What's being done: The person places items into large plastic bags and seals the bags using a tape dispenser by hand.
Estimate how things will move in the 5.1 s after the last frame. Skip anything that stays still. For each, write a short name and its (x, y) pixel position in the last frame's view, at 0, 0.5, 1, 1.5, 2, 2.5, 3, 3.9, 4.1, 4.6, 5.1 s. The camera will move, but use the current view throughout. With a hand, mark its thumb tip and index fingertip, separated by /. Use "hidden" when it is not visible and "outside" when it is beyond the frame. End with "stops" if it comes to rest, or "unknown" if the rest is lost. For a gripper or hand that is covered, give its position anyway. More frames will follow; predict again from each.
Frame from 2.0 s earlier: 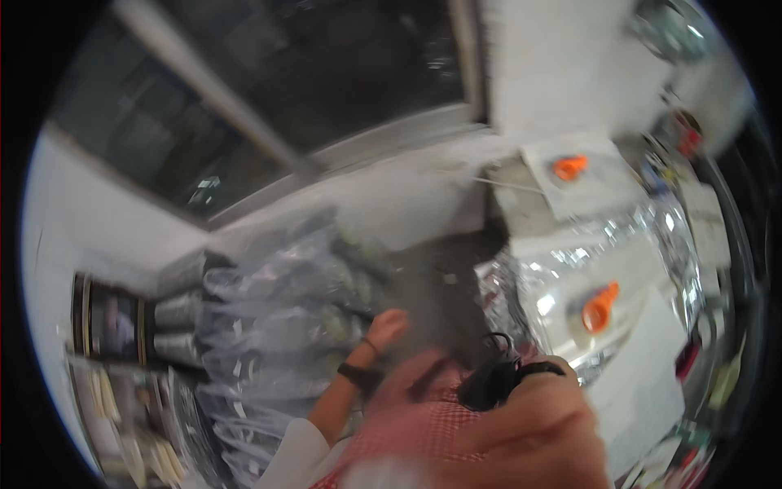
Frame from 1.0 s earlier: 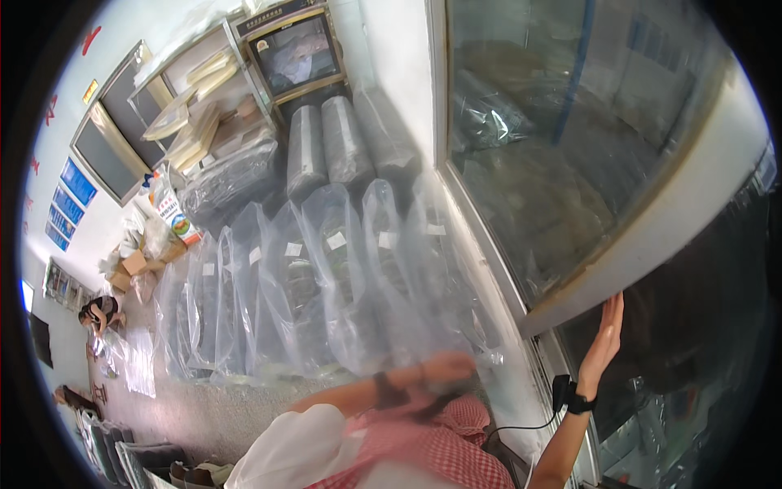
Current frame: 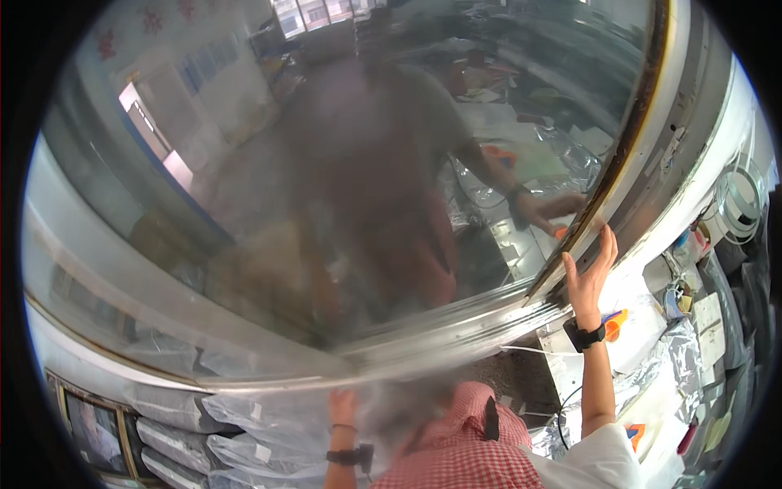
sliding glass window pane: (360, 177) (312, 126) (95, 237) (118, 340) (207, 312) (207, 312) (207, 312) (207, 312) (207, 312) hidden hidden
blue and orange tape dispenser: (633, 436) (633, 436) (633, 436) (633, 436) (633, 436) (636, 438) (614, 419) hidden hidden hidden hidden
left hand: (350, 395)/(337, 384) (347, 383)/(339, 373) (335, 387)/(330, 377) (356, 426)/(351, 419) (383, 427)/(381, 417) outside outside outside unknown
right hand: (569, 252)/(608, 229) (530, 255)/(536, 240) (335, 351)/(345, 291) (288, 364)/(291, 307) (401, 427)/(393, 396) (617, 439)/(632, 436) (610, 435)/(612, 424) unknown

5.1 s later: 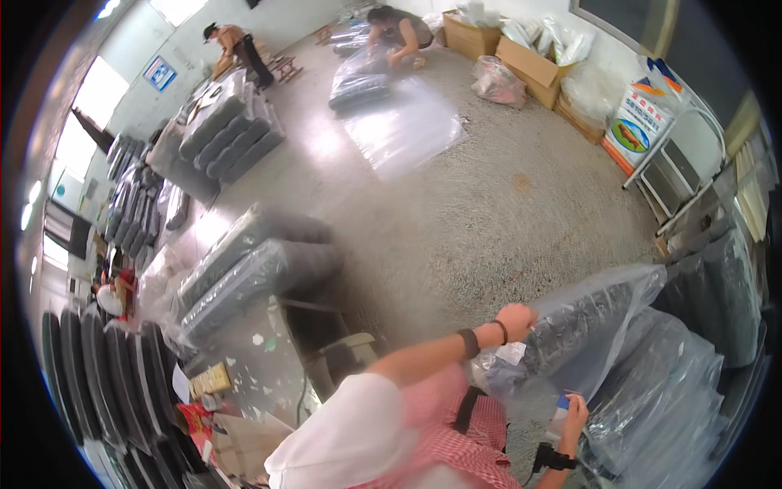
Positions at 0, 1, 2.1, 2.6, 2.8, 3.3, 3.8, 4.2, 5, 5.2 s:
blue and orange tape dispenser: (566, 407) (549, 421) hidden hidden hidden hidden (578, 398) (579, 397) (613, 249) (579, 277)
clear plastic bag of dark cushions: (568, 336) (523, 337) (530, 330) (528, 331) (528, 330) (526, 330) (522, 333) (523, 330) (505, 333) (512, 331)
left hand: (524, 325)/(527, 323) (451, 293)/(466, 273) (454, 282)/(457, 279) (454, 281)/(457, 278) (454, 280)/(459, 277) (455, 269)/(456, 269) (503, 245)/(505, 243) (579, 258)/(593, 245) (526, 320)/(531, 325) (538, 264)/(541, 268)
right hand: (574, 400)/(568, 400) (549, 420)/(550, 421) (560, 379)/(562, 378) (561, 379)/(564, 377) (562, 380)/(565, 378) (569, 380)/(571, 379) (578, 376)/(579, 375) (583, 377)/(585, 376) (587, 276)/(596, 280) (545, 297)/(552, 296)

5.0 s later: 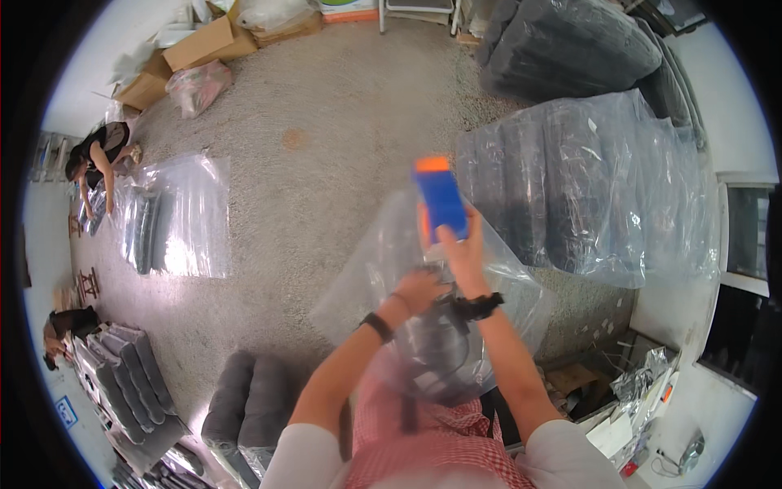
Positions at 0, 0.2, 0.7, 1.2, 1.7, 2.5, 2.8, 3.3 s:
blue and orange tape dispenser: (440, 202) (431, 240) (431, 234) (451, 256) (452, 224) (456, 218) (492, 332) (490, 383)
clear plastic bag of dark cushions: (428, 306) (432, 296) (438, 287) (454, 289) (449, 270) (470, 270) (451, 268) (467, 287)
left hand: (430, 291)/(438, 288) (380, 251)/(387, 246) (412, 178)/(410, 179) (432, 190)/(426, 193) (475, 379)/(474, 349) (465, 356)/(465, 350) (462, 316)/(466, 309) (470, 308)/(457, 308)
right hand: (439, 230)/(452, 212) (422, 276)/(427, 256) (427, 270)/(432, 255) (451, 275)/(450, 272) (453, 229)/(447, 239) (449, 219)/(454, 204) (496, 356)/(493, 331) (485, 391)/(490, 386)

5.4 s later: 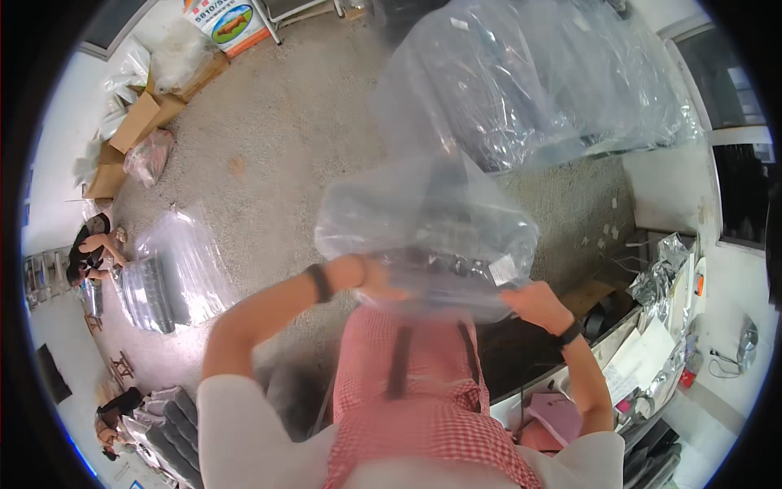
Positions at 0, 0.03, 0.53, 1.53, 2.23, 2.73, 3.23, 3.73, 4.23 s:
clear plastic bag of dark cushions: (425, 238) (424, 238) (410, 290) (422, 287) (414, 319) (435, 281) (425, 284) (428, 308) (456, 303)
left hand: (417, 294)/(415, 278) (407, 300)/(404, 285) (402, 358)/(396, 350) (381, 294)/(383, 283) (393, 296)/(390, 289) (374, 282)/(372, 256) (445, 262)/(443, 257) (449, 272)/(450, 265) (452, 267)/(455, 259)
right hand: (515, 302)/(507, 300) (514, 303)/(506, 301) (530, 324)/(528, 316) (470, 251)/(470, 242) (472, 287)/(465, 277) (519, 291)/(501, 277) (506, 277)/(500, 268) (521, 298)/(523, 289) (526, 303)/(521, 294)

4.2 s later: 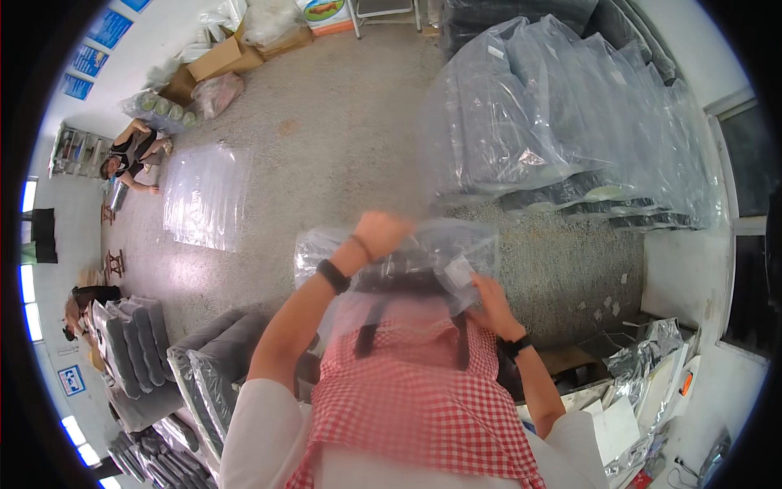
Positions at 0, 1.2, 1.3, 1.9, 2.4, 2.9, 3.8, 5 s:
clear plastic bag of dark cushions: (397, 269) (360, 279) (367, 272) (382, 276) (380, 263) (385, 268) (375, 267) (383, 234)
left hand: (404, 232)/(409, 228) (325, 290)/(315, 275) (326, 269)/(321, 257) (323, 290)/(327, 290) (338, 289)/(332, 288) (401, 300)/(398, 286) (348, 264)/(346, 267) (385, 248)/(386, 246)
right hand: (468, 302)/(465, 290) (466, 299)/(463, 285) (478, 298)/(476, 286) (470, 294)/(470, 286) (440, 291)/(441, 281) (435, 302)/(439, 291) (399, 300)/(409, 293) (389, 247)/(393, 242)

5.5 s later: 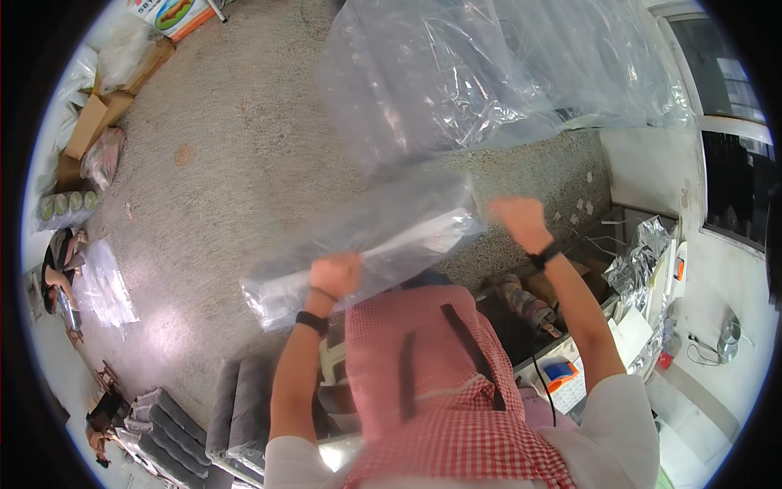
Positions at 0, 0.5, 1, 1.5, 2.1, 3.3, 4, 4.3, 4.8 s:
blue and orange tape dispenser: (560, 374) (560, 374) (560, 374) (560, 374) (560, 374) (492, 282) (432, 352) (415, 317) (322, 250)
clear plastic bag of dark cushions: (363, 247) (360, 234) (335, 275) (343, 272) (373, 269) (367, 282) (357, 251) (358, 264) (336, 271)
left hand: (357, 259)/(346, 266) (362, 253)/(354, 255) (361, 293)/(353, 290) (309, 278)/(306, 278) (419, 281)/(415, 271) (423, 301)/(412, 303) (417, 240)/(405, 240) (400, 269)/(390, 264) (321, 274)/(316, 272)
right hand: (482, 220)/(480, 212) (432, 243)/(439, 233) (426, 275)/(438, 280) (433, 275)/(445, 278) (424, 272)/(427, 272) (505, 286)/(490, 285) (429, 366)/(434, 355) (411, 313)/(421, 306) (327, 241)/(331, 248)

